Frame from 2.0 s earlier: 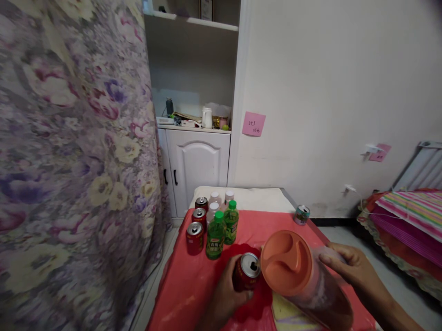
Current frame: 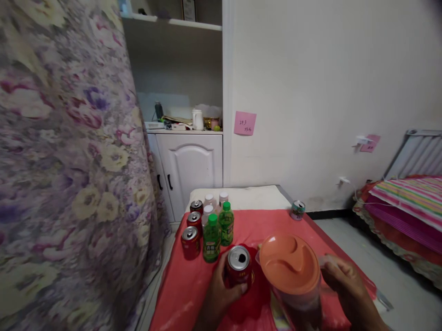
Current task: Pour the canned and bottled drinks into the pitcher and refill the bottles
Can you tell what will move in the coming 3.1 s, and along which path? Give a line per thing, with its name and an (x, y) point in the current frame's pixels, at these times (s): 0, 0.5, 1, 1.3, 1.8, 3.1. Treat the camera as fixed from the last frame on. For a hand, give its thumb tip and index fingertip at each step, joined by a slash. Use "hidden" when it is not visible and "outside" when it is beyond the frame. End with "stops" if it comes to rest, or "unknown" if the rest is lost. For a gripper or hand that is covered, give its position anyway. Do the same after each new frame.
clear pitcher with orange lid: (294, 283) (303, 262) (298, 252) (299, 251) (295, 249) (296, 252)
red drink can: (238, 268) (242, 268) (243, 268) (244, 269) (245, 271) (251, 278)
left hand: (246, 287)/(236, 251) (248, 285)/(237, 252) (249, 285)/(238, 254) (251, 286)/(240, 255) (252, 288)/(241, 255) (256, 300)/(246, 259)
right hand: (325, 261)/(320, 275) (337, 256)/(338, 275) (326, 248)/(318, 256) (328, 249)/(322, 255) (324, 246)/(322, 260) unknown

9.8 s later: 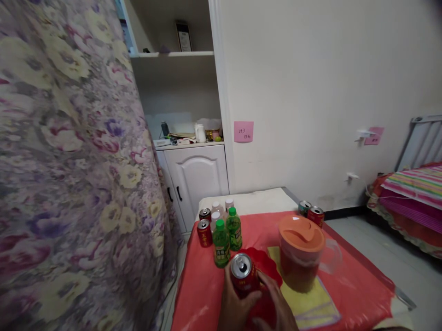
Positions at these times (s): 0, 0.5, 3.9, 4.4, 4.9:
clear pitcher with orange lid: (301, 253) (301, 253) hidden (299, 271) (295, 270)
red drink can: (244, 278) (251, 279) (252, 272) stops
left hand: (256, 292)/(236, 262) (256, 292)/(241, 263) (257, 292)/(248, 256) stops
right hand: (256, 313)/(260, 275) (256, 298)/(258, 271) unknown

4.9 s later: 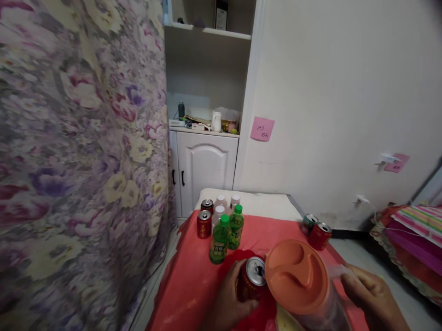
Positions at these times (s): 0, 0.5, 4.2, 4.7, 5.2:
clear pitcher with orange lid: (306, 289) (304, 287) (316, 292) stops
right hand: (337, 273)/(348, 297) (334, 268)/(349, 293) (334, 265)/(348, 285) (336, 265)/(354, 286) (336, 266)/(353, 285)

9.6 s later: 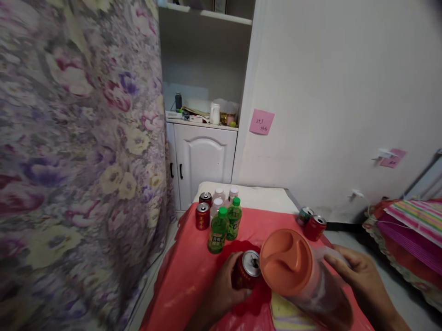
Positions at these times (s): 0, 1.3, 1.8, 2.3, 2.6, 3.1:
clear pitcher with orange lid: (304, 280) (307, 256) (299, 254) stops
left hand: (248, 296)/(249, 254) (249, 282)/(240, 248) (251, 282)/(241, 249) (248, 287)/(238, 251) (249, 284)/(240, 250) (252, 288)/(242, 251)
right hand: (322, 255)/(337, 274) (348, 254)/(348, 272) (335, 251)/(336, 269) (335, 253)/(333, 271) (333, 252)/(327, 264) (347, 293)/(345, 287)

